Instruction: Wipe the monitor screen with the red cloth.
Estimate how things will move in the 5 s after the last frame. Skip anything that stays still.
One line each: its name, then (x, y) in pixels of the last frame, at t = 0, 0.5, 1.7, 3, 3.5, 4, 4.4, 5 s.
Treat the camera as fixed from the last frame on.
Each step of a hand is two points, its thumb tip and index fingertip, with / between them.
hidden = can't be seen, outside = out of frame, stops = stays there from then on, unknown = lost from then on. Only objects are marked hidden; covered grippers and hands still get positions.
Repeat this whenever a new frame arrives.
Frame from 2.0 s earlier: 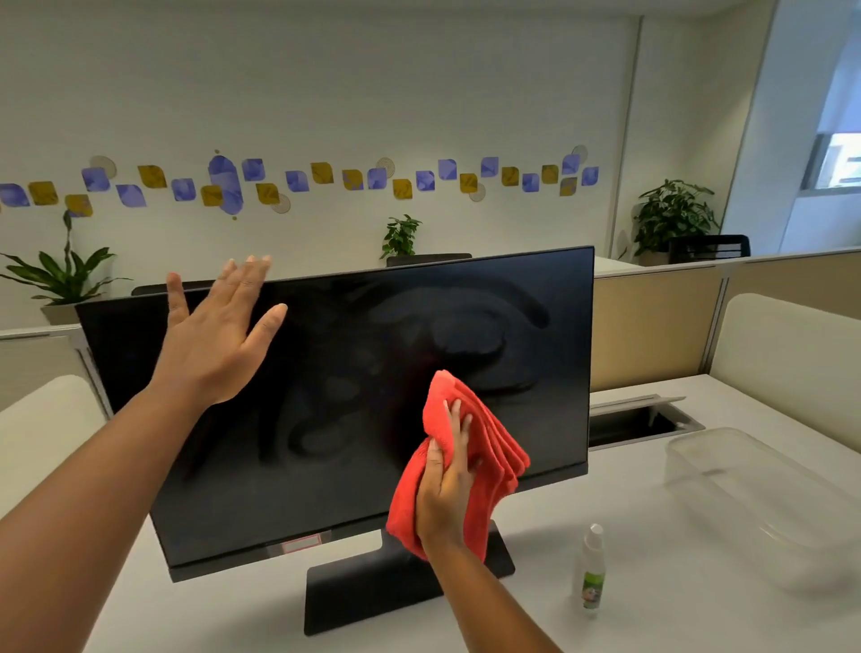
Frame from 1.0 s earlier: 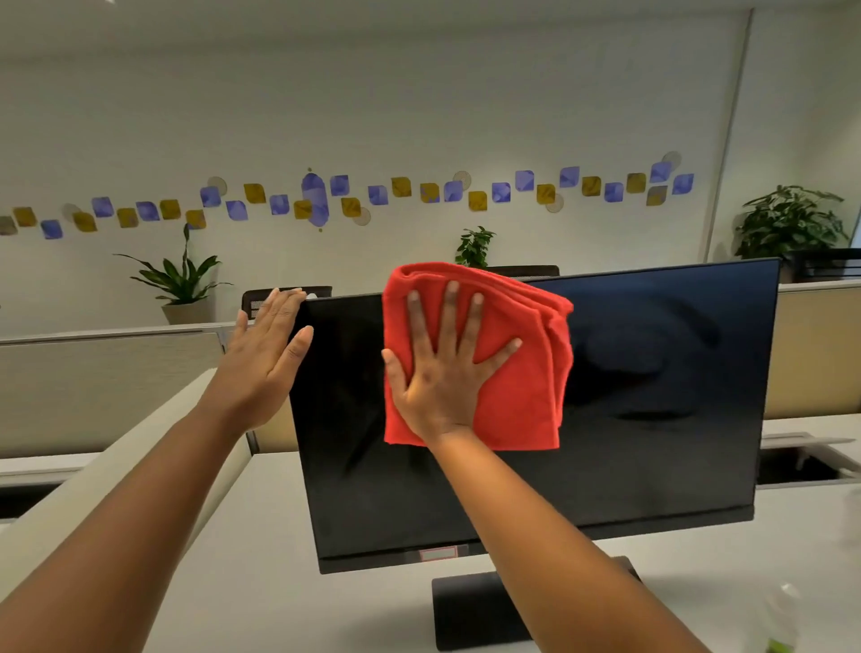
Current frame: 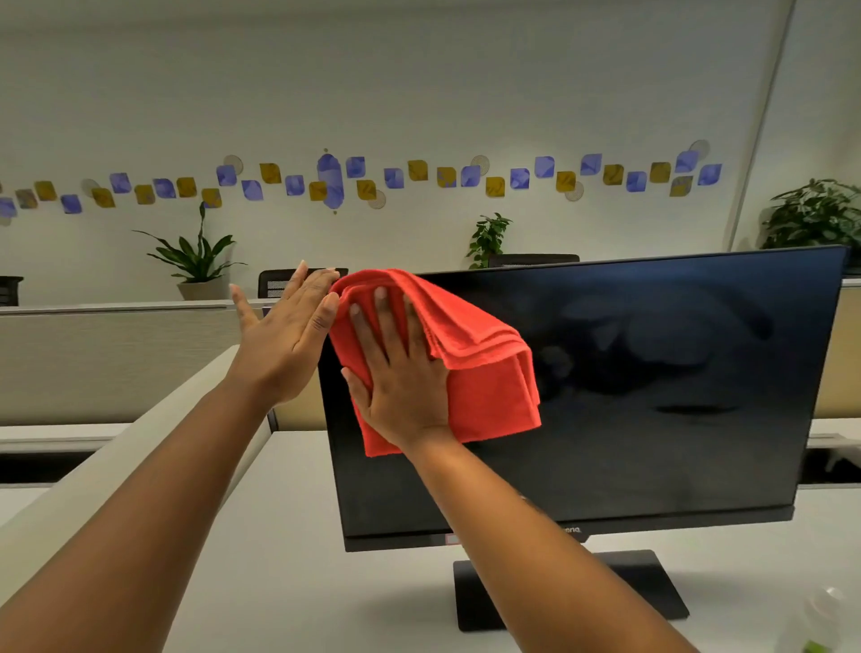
red cloth: (437, 364) (412, 469) (555, 520) (640, 517) (711, 474) (782, 430) (817, 391) (800, 329)
left hand: (330, 295)/(335, 262) (336, 300)/(331, 260) (362, 314)/(330, 261) (417, 307)/(394, 262) (410, 309)/(391, 265) (406, 304)/(382, 264) (402, 304)/(381, 267) (380, 311)/(370, 268)
right hand: (350, 360)/(363, 301) (338, 492)/(328, 440) (515, 565)/(476, 527) (617, 470)/(655, 453) unknown

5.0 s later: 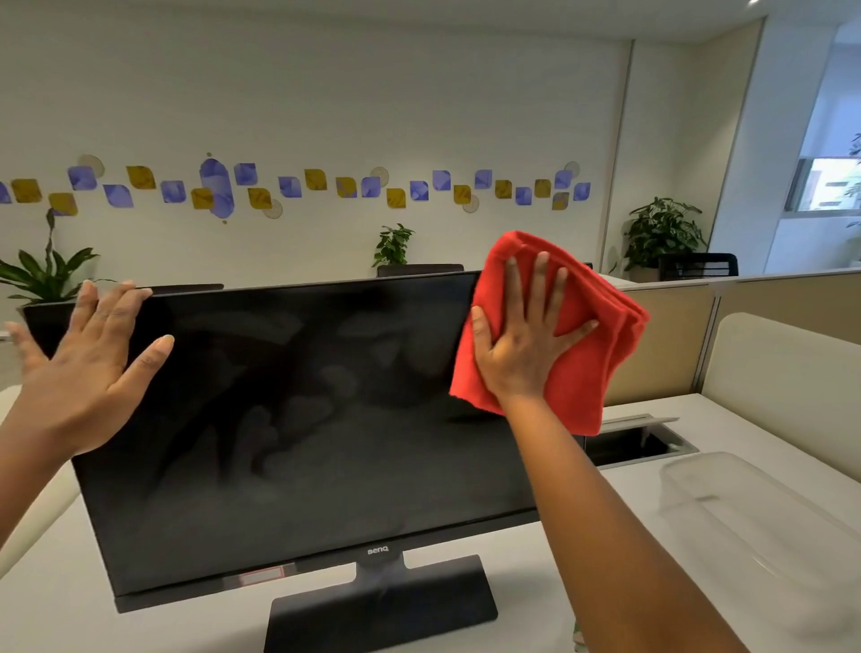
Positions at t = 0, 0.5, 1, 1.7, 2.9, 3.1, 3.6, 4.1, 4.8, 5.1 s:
red cloth: (549, 334) (558, 386) (543, 380) (531, 357) (337, 390) (336, 388) (292, 447) (241, 445) (213, 510) (269, 519)
left hand: (149, 339)/(141, 290) (152, 338)/(139, 286) (159, 339)/(143, 282) (158, 342)/(142, 283) (109, 348)/(75, 278) (76, 361)/(37, 289) (63, 364)/(31, 290) (56, 365)/(32, 293) (77, 368)/(26, 299) (90, 398)/(30, 333)
right hand: (479, 302)/(520, 260) (508, 341)/(550, 311) (481, 348)/(521, 313) (470, 304)/(540, 280) (254, 378)/(270, 311) (254, 363)/(278, 299) (207, 464)/(197, 398) (155, 467)/(145, 395) (134, 544)/(96, 481) (200, 529)/(182, 469)

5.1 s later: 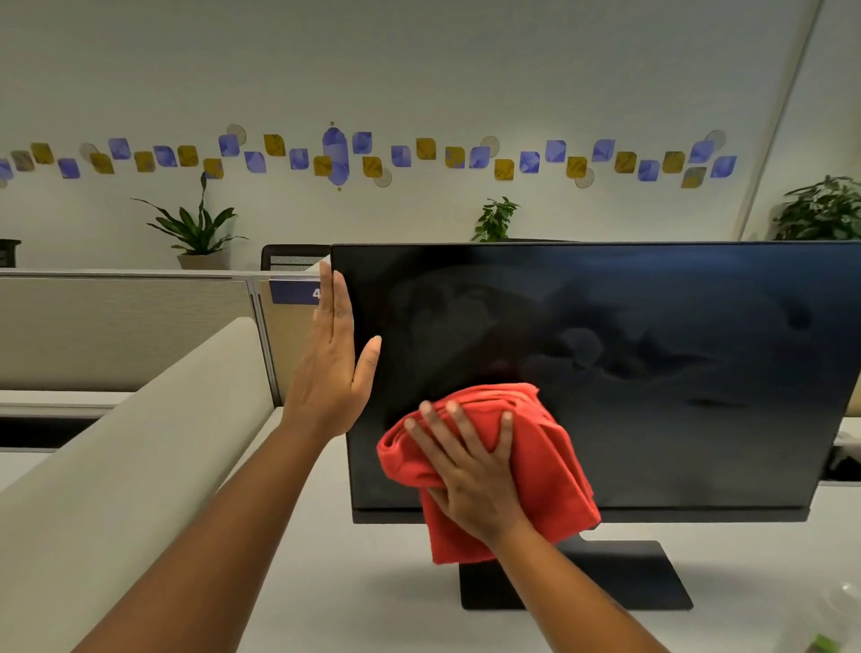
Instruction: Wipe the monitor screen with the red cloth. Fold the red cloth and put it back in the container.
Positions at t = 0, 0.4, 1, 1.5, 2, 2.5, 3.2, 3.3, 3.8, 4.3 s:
red cloth: (491, 467) (528, 456) (493, 491) (498, 493) (671, 490) outside outside outside outside outside
left hand: (378, 333)/(337, 269) (374, 339)/(347, 276) (366, 348)/(346, 287) (375, 348)/(349, 287) (430, 359)/(399, 296) (694, 543)/(680, 533) outside outside outside outside
right hand: (425, 464)/(417, 408) (451, 441)/(454, 386) (430, 497)/(407, 448) (445, 508)/(406, 474) (638, 469)/(608, 410) (640, 601)/(649, 495) outside outside outside outside

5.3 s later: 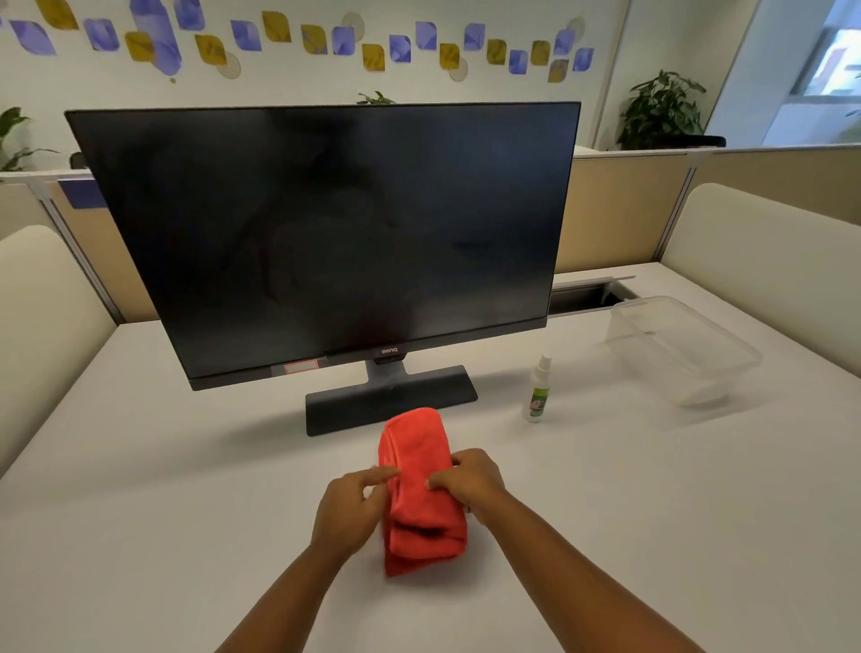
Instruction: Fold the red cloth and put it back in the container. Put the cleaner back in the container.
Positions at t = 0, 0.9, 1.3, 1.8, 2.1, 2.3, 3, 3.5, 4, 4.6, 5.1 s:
red cloth: (421, 491) (473, 437) (657, 372) (732, 338) (720, 314) (697, 310) (683, 335) (711, 334) stops
small white spray bottle with green label: (538, 389) (538, 389) (538, 389) (538, 389) (538, 389) (538, 389) (538, 389) (538, 389) (538, 389) (552, 375) (667, 303)
left hand: (381, 479)/(398, 461) (425, 390)/(439, 399) (553, 439)/(546, 413) (620, 416)/(598, 380) (627, 407)/(593, 378) (617, 408)/(594, 377) (617, 408)/(595, 377) (615, 418)/(600, 384) (558, 458)/(563, 434) (521, 424)/(493, 397) (545, 410)/(514, 384)
right hand: (423, 479)/(438, 472) (475, 416)/(481, 403) (662, 374)/(663, 361) (722, 333)/(723, 330) (715, 313)/(715, 309) (706, 317)/(707, 310) (657, 352)/(655, 343) (672, 317)/(668, 313) (551, 371)/(546, 344) (537, 385)/(545, 368) (651, 310)/(669, 295)

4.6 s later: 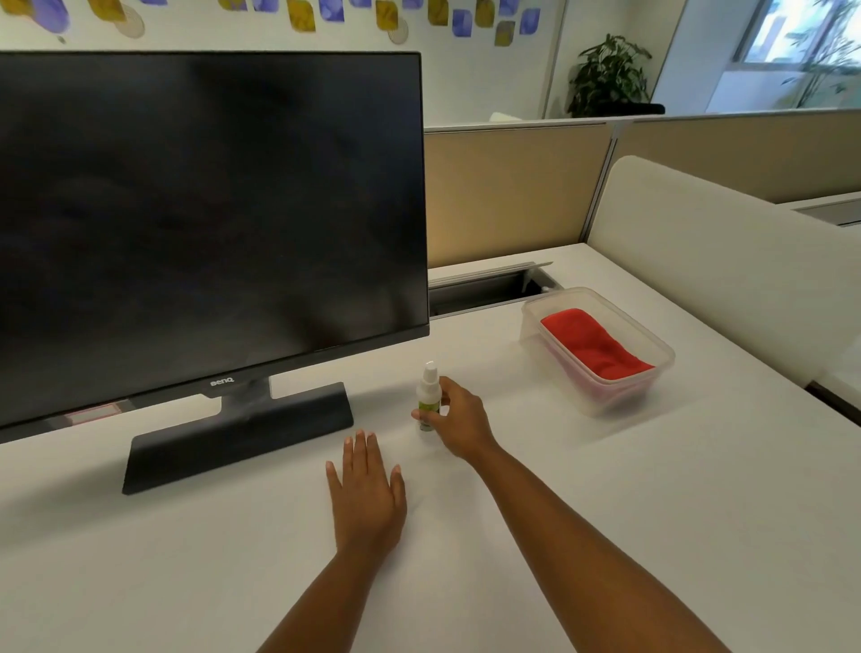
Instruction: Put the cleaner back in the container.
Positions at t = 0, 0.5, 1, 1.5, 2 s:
small white spray bottle with green label: (429, 396) (556, 304) (569, 306) (550, 312) (545, 315)
left hand: (392, 458)/(363, 425) (421, 438)/(392, 405) (441, 433)/(402, 399) stops
right hand: (411, 410)/(427, 385) (540, 313)/(562, 293) (557, 309)/(574, 293) (542, 321)/(549, 313) (537, 326)/(543, 315)

